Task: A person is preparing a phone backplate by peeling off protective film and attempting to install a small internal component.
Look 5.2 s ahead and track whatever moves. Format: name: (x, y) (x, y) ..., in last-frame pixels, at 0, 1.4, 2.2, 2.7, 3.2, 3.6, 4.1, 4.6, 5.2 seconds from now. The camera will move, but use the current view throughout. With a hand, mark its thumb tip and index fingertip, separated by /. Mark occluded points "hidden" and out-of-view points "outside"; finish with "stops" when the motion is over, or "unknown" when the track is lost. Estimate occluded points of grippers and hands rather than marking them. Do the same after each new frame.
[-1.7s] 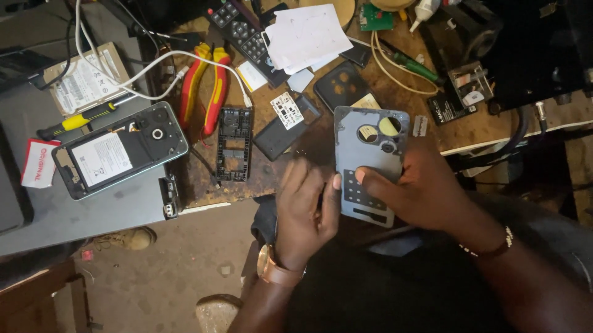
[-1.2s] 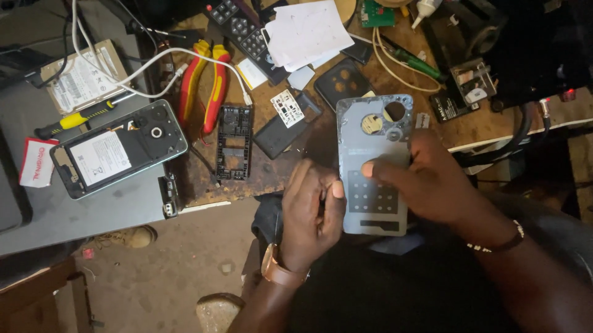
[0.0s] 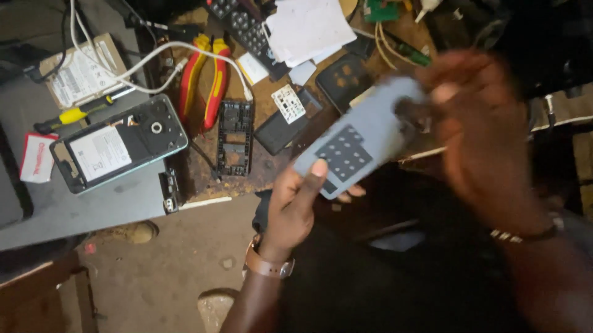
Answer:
grey-blue phone backplate: (361, 138) (332, 183) (331, 183) (332, 184) (328, 184) (331, 182) (330, 183) (327, 182) (332, 181)
left hand: (323, 164)/(355, 174) (348, 178)/(347, 185) (342, 177)/(343, 178) (347, 180)/(346, 187) (343, 178)/(342, 177) (347, 179)/(347, 176) (348, 179)/(352, 159) (340, 177)/(339, 156) (339, 171)/(340, 150)
right hand: (437, 94)/(447, 65) (362, 170)/(363, 168) (365, 155)/(356, 154) (361, 166)/(364, 170) (361, 161)/(357, 161) (358, 155)/(357, 161) (357, 162)/(361, 167) (355, 157)/(351, 157) (358, 158)/(357, 160)

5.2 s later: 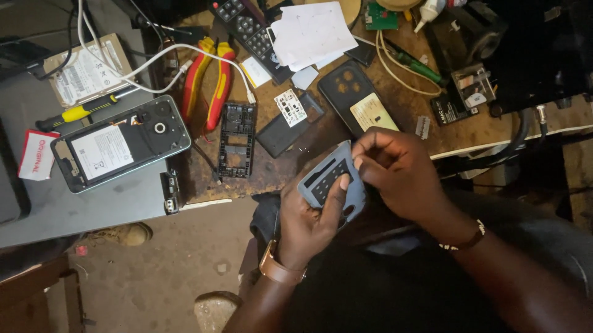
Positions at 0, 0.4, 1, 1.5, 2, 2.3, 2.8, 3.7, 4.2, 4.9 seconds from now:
left hand: (340, 174)/(341, 154) (334, 177)/(335, 167) (346, 180)/(342, 151) (339, 180)/(339, 170) (343, 180)/(338, 154) (346, 179)/(342, 154) (342, 179)/(336, 151) (351, 182)/(348, 157) (350, 184)/(347, 165) (344, 180)/(340, 164)
right hand: (358, 162)/(358, 164) (358, 157)/(357, 149) (360, 173)/(361, 175) (358, 158)/(350, 155) (356, 170)/(357, 170) (361, 170)/(362, 170) (358, 164)/(354, 156) (369, 183)/(374, 182) (374, 170)/(374, 168) (358, 177)/(357, 164)

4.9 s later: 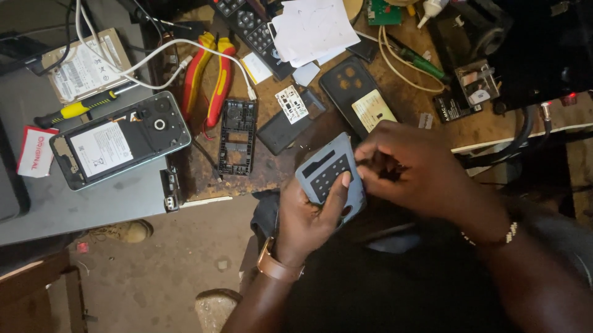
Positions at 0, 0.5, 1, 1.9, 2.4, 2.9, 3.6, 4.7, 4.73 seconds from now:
grey-blue phone backplate: (332, 180) (343, 174) (345, 179) (336, 189) (336, 186) (340, 182) (321, 184) (308, 168) (306, 167)
left hand: (346, 177)/(343, 161) (352, 178)/(350, 151) (353, 179)/(355, 149) (351, 182)/(341, 193) (349, 182)/(346, 187) (352, 181)/(349, 176) (326, 169)/(325, 138) (338, 173)/(349, 155) (336, 172)/(346, 154)
right hand: (360, 175)/(360, 162) (367, 169)/(374, 171) (372, 177)/(376, 175) (378, 167)/(378, 171) (358, 172)/(364, 168) (372, 167)/(375, 166) (395, 201)/(409, 197) (356, 174)/(337, 159) (358, 169)/(343, 162)

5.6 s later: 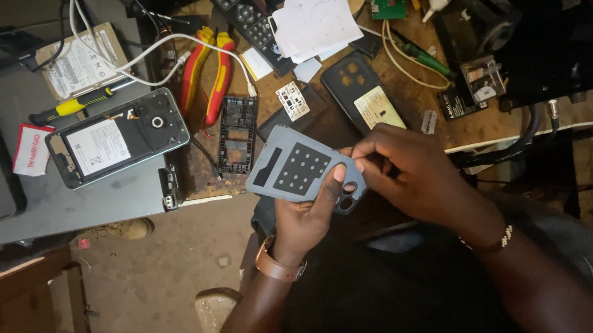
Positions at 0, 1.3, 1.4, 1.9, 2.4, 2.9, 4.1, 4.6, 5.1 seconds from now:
grey-blue phone backplate: (309, 170) (311, 192) (311, 192) (304, 185) (311, 192) (305, 187) (321, 198) (303, 185) (327, 196)
left hand: (342, 173)/(344, 152) (351, 181)/(356, 160) (348, 179)/(354, 160) (337, 175)/(340, 154) (348, 179)/(346, 164) (337, 179)/(329, 163) (347, 181)/(354, 161) (335, 174)/(333, 151) (351, 180)/(354, 165)
right hand: (352, 170)/(355, 159) (357, 164)/(353, 162) (361, 167)/(350, 164) (363, 158)/(353, 154) (359, 166)/(350, 158) (371, 153)/(357, 143) (366, 158)/(365, 165) (364, 157)/(370, 152) (367, 161)/(371, 166)

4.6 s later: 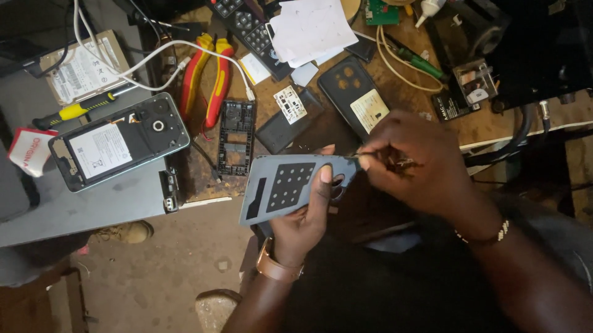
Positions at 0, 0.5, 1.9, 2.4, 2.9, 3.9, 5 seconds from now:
grey-blue phone backplate: (298, 186) (322, 197) (280, 168) (292, 174) (301, 187) (303, 192) (308, 202)
left hand: (330, 175)/(328, 153) (345, 180)/(348, 166) (298, 163)/(304, 139) (319, 167)/(313, 146) (336, 177)/(336, 156) (339, 176)/(337, 156) (344, 176)/(347, 173)
right hand: (358, 158)/(363, 154) (361, 162)/(365, 167) (413, 134)/(418, 158) (385, 134)/(378, 122) (349, 164)/(350, 164) (353, 152)/(354, 161) (355, 155)/(356, 166)

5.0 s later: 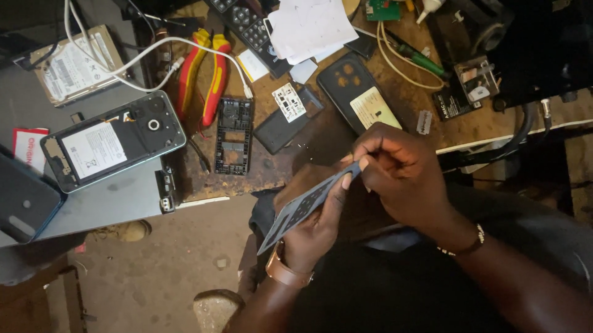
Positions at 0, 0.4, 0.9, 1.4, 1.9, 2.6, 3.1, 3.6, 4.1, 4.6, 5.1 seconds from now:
grey-blue phone backplate: (308, 203) (301, 201) (298, 196) (302, 199) (298, 191) (302, 196) (295, 181) (308, 197) (291, 174) (289, 171) (279, 167)
left hand: (345, 178)/(348, 175) (348, 179)/(345, 168) (340, 179)/(337, 164) (346, 182)/(340, 186) (342, 177)/(327, 167) (347, 183)/(334, 174) (338, 178)/(314, 159) (344, 185)/(321, 171) (335, 176)/(326, 160) (327, 170)/(324, 168) (305, 166)/(295, 147)
right hand: (355, 156)/(356, 167) (352, 158)/(350, 163) (357, 160)/(347, 159) (356, 157)/(353, 164) (359, 159)/(354, 155) (356, 168)/(365, 174) (366, 155)/(354, 147) (361, 157)/(359, 163) (361, 150)/(368, 166) (364, 154)/(374, 159) (393, 131)/(416, 160)

